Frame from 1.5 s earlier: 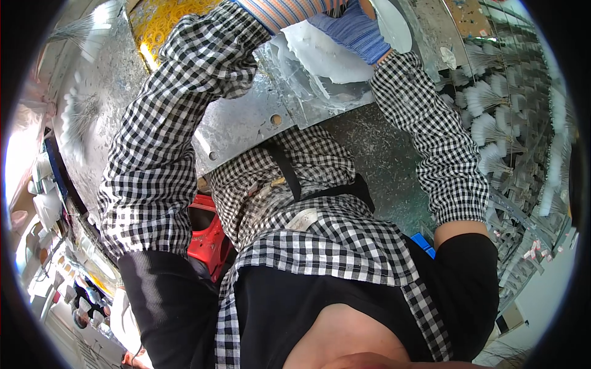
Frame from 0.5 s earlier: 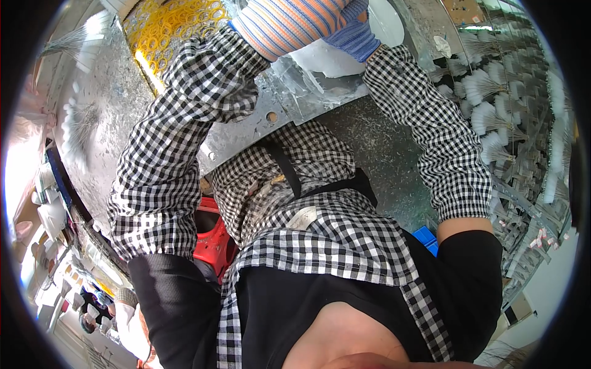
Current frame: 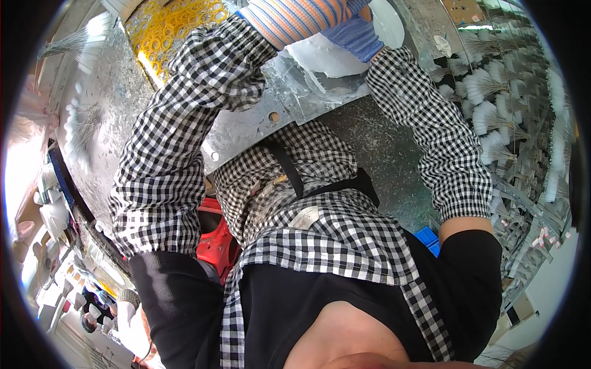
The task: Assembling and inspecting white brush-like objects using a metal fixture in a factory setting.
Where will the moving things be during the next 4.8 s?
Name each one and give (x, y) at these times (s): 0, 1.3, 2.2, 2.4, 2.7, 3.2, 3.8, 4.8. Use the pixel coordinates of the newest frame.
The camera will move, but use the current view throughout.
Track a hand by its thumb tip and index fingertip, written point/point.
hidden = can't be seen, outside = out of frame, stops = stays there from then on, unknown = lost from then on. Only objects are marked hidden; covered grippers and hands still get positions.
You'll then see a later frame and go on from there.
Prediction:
bundle of white brushes with wire handles: hidden (183, 77) (87, 56) (81, 70) (84, 119) (79, 114) (93, 163) (189, 75)
left hand: outside (235, 72)/(240, 51) (120, 55)/(113, 54) (98, 64)/(95, 64) (67, 99)/(67, 106) (69, 98)/(72, 103) (90, 88)/(85, 84) (182, 103)/(194, 68)
right hand: (306, 13)/outside (224, 81)/(214, 36) (168, 25)/(166, 23) (110, 40)/(112, 39) (81, 58)/(71, 73) (52, 107)/(39, 101) (62, 247)/(45, 238) (230, 303)/(112, 290)

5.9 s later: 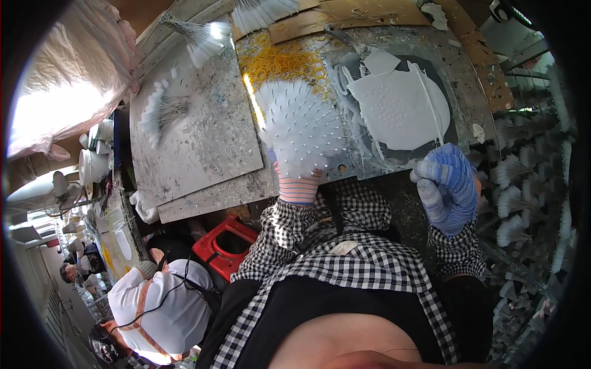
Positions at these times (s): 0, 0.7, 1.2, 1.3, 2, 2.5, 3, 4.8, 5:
bundle of white brushes with wire handles: (298, 125) (319, 120) (347, 78) (354, 69) (379, 59) (376, 70) (385, 76) (386, 41) (382, 42)
left hand: (278, 144)/(299, 131) (297, 73)/(301, 67) (357, 34)/(355, 30) (374, 29)/(370, 27) (405, 46)/(399, 10) (382, 84)/(406, 67) (392, 92)/(416, 79) (398, 45)/(398, 6) (391, 50)/(398, 20)
right hand: (419, 179)/(421, 166) (376, 129)/(373, 115) (355, 114)/(370, 92) (363, 101)/(376, 81) (377, 89)/(384, 76) (372, 95)/(374, 78) (380, 99)/(381, 83) (380, 73)/(385, 59) (378, 76)/(383, 60)

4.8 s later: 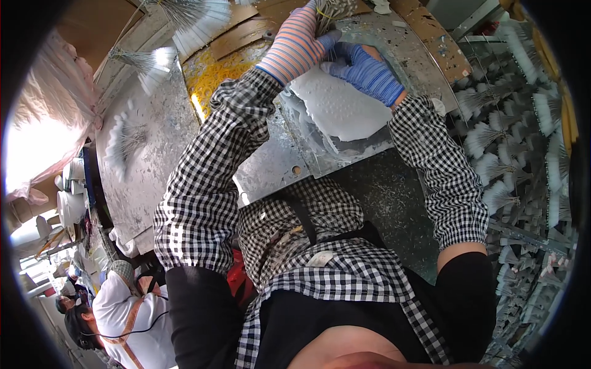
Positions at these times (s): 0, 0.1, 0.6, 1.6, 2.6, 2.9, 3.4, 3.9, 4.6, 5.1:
bundle of white brushes with wire handles: (325, 32) (322, 35) (323, 60) (318, 40) (326, 62) (328, 68) (305, 47) (281, 60) (292, 53) (319, 65)
left hand: (336, 33)/outside (330, 40)/(333, 8) (330, 73)/(351, 54) (341, 36)/outside (335, 71)/(365, 65) (337, 79)/(365, 73) (320, 36)/(322, 14) (297, 21)/(301, 11) (303, 10)/(300, 1) (324, 44)/(332, 20)
right hand: (324, 66)/(330, 52) (323, 69)/(328, 54) (325, 83)/(325, 72) (324, 72)/(331, 58) (332, 89)/(327, 79) (334, 94)/(332, 85) (331, 74)/(330, 58) (314, 81)/(312, 68) (302, 75)/(311, 43) (315, 80)/(324, 62)

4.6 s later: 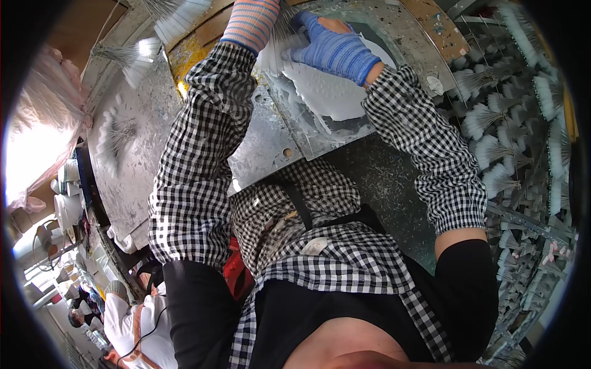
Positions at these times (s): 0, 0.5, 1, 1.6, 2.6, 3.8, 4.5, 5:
bundle of white brushes with wire handles: (280, 32) (309, 43) (341, 43) (362, 42) (242, 124) (233, 125) (253, 112) (293, 70)
left hand: outside (313, 21)/outside (330, 47)/(346, 33) (337, 49)/(358, 31) (274, 132)/(270, 111) (226, 144)/(228, 126) (236, 107)/(219, 72) (308, 39)/(297, 9)
right hand: (291, 54)/(299, 22) (306, 59)/(315, 41) (310, 71)/(316, 55) (317, 66)/(325, 52) (382, 129)/(386, 121) (342, 140)/(345, 132) (297, 124)/(294, 111) (314, 80)/(315, 61)

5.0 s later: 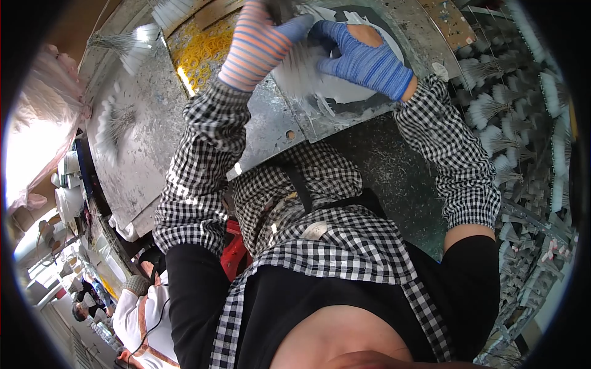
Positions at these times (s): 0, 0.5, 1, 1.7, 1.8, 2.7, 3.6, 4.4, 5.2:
bundle of white brushes with wire handles: (297, 51) (332, 41) (300, 35) (327, 28) (354, 36) (201, 103) (173, 146) (209, 91) (246, 71)
left hand: (313, 19)/outside (344, 43)/(355, 39) (323, 2)/outside (331, 19)/outside (341, 36)/(355, 24) (167, 122)/(176, 99) (154, 171)/(154, 151) (210, 91)/(213, 73) (241, 40)/(239, 7)
right hand: (319, 61)/(319, 42) (328, 64)/(332, 50) (327, 41)/(331, 31) (323, 48)/(332, 39) (323, 56)/(324, 45) (372, 89)/(372, 79) (298, 150)/(297, 142) (234, 89)/(225, 76) (262, 62)/(279, 51)

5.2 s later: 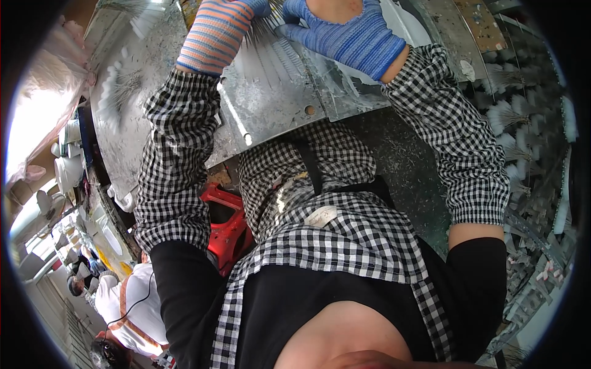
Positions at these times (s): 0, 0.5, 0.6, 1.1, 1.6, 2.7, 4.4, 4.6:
bundle of white brushes with wire handles: (266, 37) (285, 27) (296, 24) (364, 20) (364, 20) (143, 135) outside outside
left hand: (264, 2)/outside outside outside (347, 3)/outside (344, 11)/(365, 3) (147, 163)/(144, 147) (339, 12)/outside (346, 10)/outside
right hand: (285, 28)/(305, 19) (308, 11)/(311, 3) (316, 6)/outside (348, 18)/(342, 9) (348, 25)/(343, 18) (300, 141)/(298, 135) (344, 25)/(345, 11) (343, 29)/(344, 16)

